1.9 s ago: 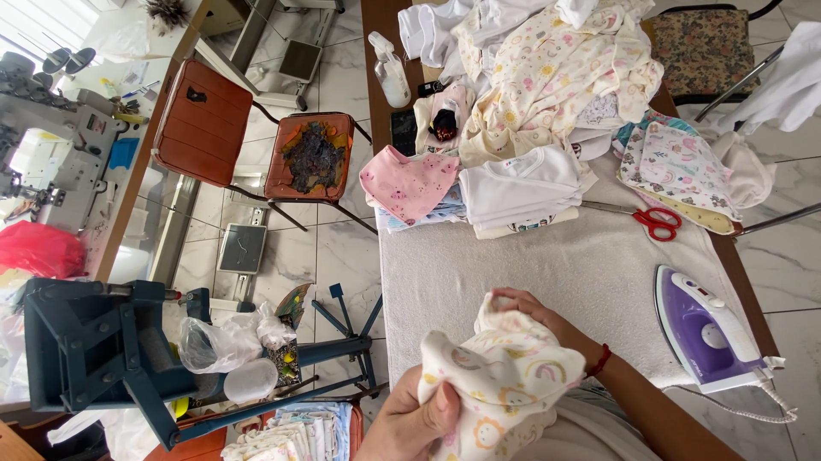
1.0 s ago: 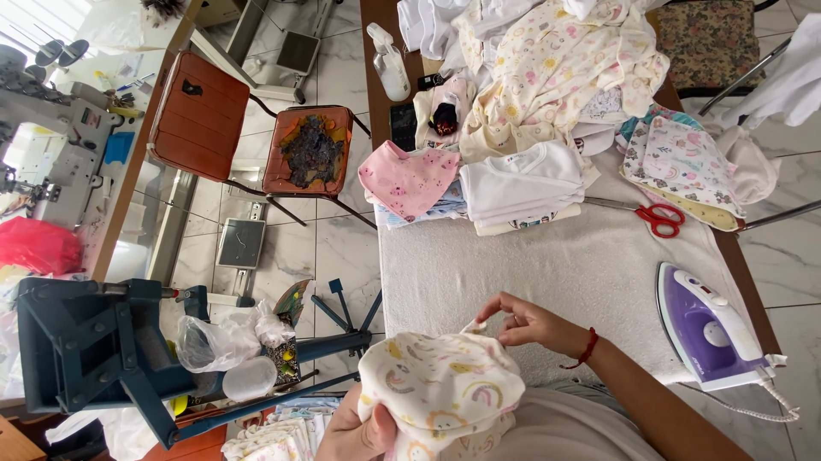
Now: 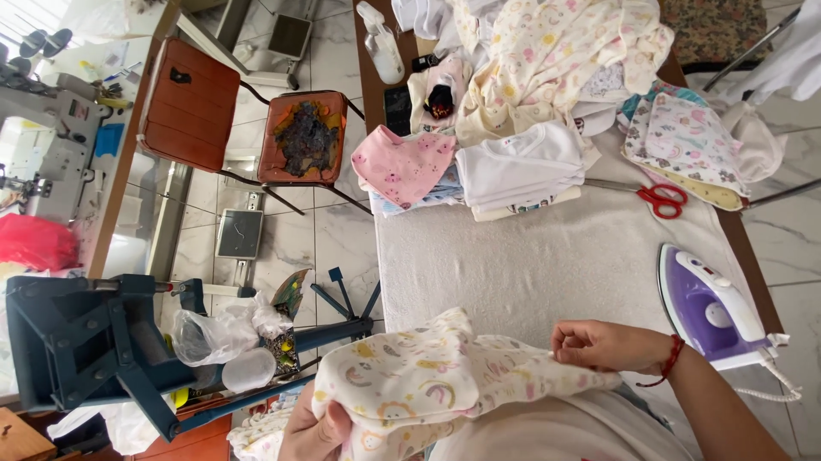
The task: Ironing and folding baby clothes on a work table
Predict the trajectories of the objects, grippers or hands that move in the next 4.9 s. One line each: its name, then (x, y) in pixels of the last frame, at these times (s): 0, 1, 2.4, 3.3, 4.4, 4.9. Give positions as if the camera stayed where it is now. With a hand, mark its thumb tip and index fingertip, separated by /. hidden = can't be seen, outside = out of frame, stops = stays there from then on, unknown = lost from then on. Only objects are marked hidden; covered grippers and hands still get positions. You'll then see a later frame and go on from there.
cream printed baby onesie: (443, 382) (473, 339) (515, 309) (516, 313) (510, 303) (510, 303)
purple and white iron: (709, 309) (709, 309) (709, 309) (709, 309) (705, 304) (531, 267)
left hand: (340, 407)/(361, 374) (333, 372)/(356, 346) (429, 357)/(428, 354) (413, 262)/(397, 262) (545, 316)/(535, 276) (481, 355)/(449, 317)
right hand: (555, 360)/(556, 362) (635, 326)/(637, 257) (615, 357)/(601, 351) (575, 259)/(561, 245) (689, 283)/(719, 278) (524, 268)/(518, 243)

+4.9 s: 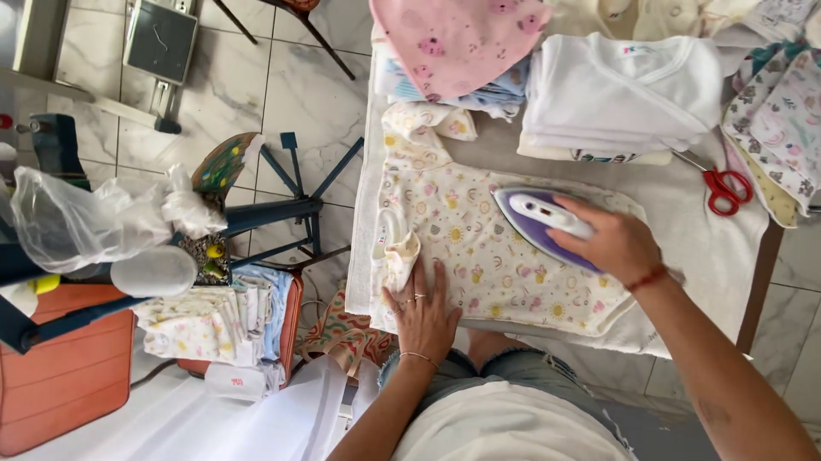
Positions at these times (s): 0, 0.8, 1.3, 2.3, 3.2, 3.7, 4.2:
purple and white iron: (554, 228) (522, 251) (486, 218) (461, 225) (538, 275) (597, 296) (596, 294)
left hand: (461, 311)/(440, 264) (352, 346)/(351, 335) (373, 312)/(358, 310) (376, 312)/(370, 316) (392, 313)/(385, 325) (487, 263)/(484, 254) (496, 346)/(514, 356)
right hand: (558, 237)/(563, 201) (516, 270)/(516, 233) (469, 234)/(473, 200) (442, 236)/(442, 200) (557, 266)/(571, 249) (619, 293)/(643, 273) (624, 295)/(647, 272)

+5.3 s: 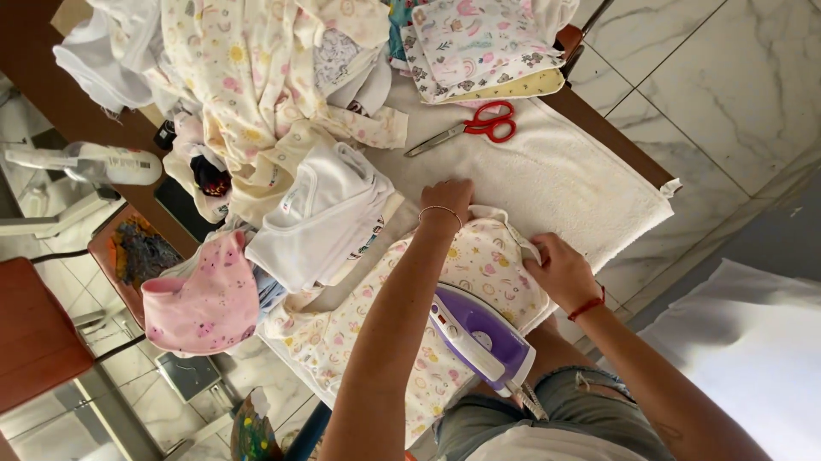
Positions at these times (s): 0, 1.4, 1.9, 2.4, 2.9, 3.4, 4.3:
purple and white iron: (480, 336) (480, 336) (515, 302) (499, 277) (475, 261) (439, 262) (430, 269)
left hand: (470, 208)/(468, 196) (450, 197)/(449, 195) (446, 198)/(447, 193) (438, 199)/(437, 204) (411, 217)/(418, 219) (388, 367)/(356, 354) (344, 370)/(310, 367)
right hand: (524, 261)/(533, 241) (518, 308)/(517, 297) (507, 317)/(517, 279) (487, 292)/(491, 251) (464, 279)/(463, 237) (422, 279)/(413, 243) (414, 280)/(400, 247)

